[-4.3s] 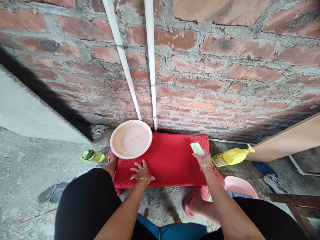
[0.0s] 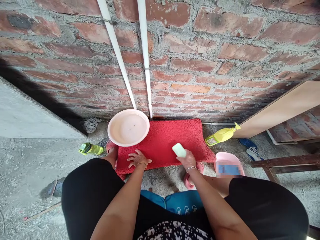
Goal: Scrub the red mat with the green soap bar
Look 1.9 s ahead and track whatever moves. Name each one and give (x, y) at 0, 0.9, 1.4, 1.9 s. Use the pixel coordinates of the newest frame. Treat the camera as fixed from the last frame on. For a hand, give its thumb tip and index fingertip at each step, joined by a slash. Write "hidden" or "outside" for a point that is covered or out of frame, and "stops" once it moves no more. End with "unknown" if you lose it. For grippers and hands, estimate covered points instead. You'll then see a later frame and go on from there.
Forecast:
pale green soap bar: (179, 151) (193, 152) (186, 152) (182, 153)
right hand: (178, 157)/(184, 151) (188, 158)/(195, 153) (186, 158)/(192, 153) (181, 159)/(186, 153)

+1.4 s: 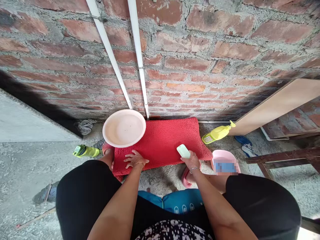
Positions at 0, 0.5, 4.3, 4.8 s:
pale green soap bar: (183, 151) (180, 152) (180, 147) (165, 150)
left hand: (148, 161)/(133, 152) (148, 161)/(133, 151) (145, 163)/(143, 168) (141, 163)/(140, 162)
right hand: (183, 158)/(189, 152) (179, 158)/(183, 153) (178, 153)/(184, 148) (165, 158)/(170, 149)

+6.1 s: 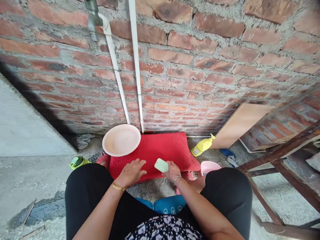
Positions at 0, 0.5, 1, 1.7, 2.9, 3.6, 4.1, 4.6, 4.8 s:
pale green soap bar: (162, 165) (164, 165) (150, 158) (151, 164) (153, 171) (152, 173) (164, 165) (181, 163) (162, 162)
left hand: (143, 173)/(145, 164) (146, 177)/(146, 171) (141, 183)/(136, 167) (139, 181)/(138, 171) (142, 174)/(142, 171) stops
right hand: (163, 174)/(166, 163) (166, 173)/(168, 164) (152, 165)/(155, 156) (153, 171)/(158, 162) (154, 179)/(159, 171) (154, 181)/(157, 172) (162, 172)/(168, 167) (177, 166)/(183, 166) (161, 169)/(166, 164)

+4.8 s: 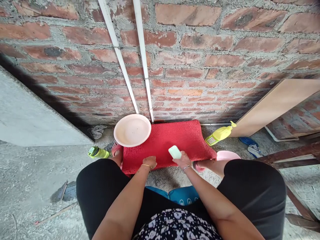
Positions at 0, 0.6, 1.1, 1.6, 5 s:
pale green soap bar: (175, 153) (183, 151) (192, 151) (164, 155) hidden
left hand: (156, 163)/(156, 161) (154, 164)/(155, 162) (155, 164)/(156, 161) (154, 165)/(154, 162) (157, 170)/(160, 167)
right hand: (174, 160)/(179, 154) (181, 157)/(187, 154) (188, 156)/(195, 155) (166, 163)/(169, 155) unknown

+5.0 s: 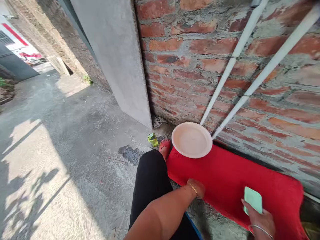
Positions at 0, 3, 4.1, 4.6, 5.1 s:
pale green soap bar: hidden (250, 179) hidden (240, 163) (231, 159)
left hand: (200, 196)/(203, 195) (206, 195)/(206, 192) stops

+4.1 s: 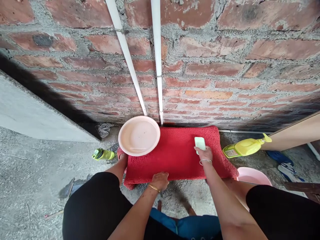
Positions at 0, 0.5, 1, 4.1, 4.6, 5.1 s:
pale green soap bar: hidden (183, 136) (177, 136) (228, 157) (206, 154) (186, 152)

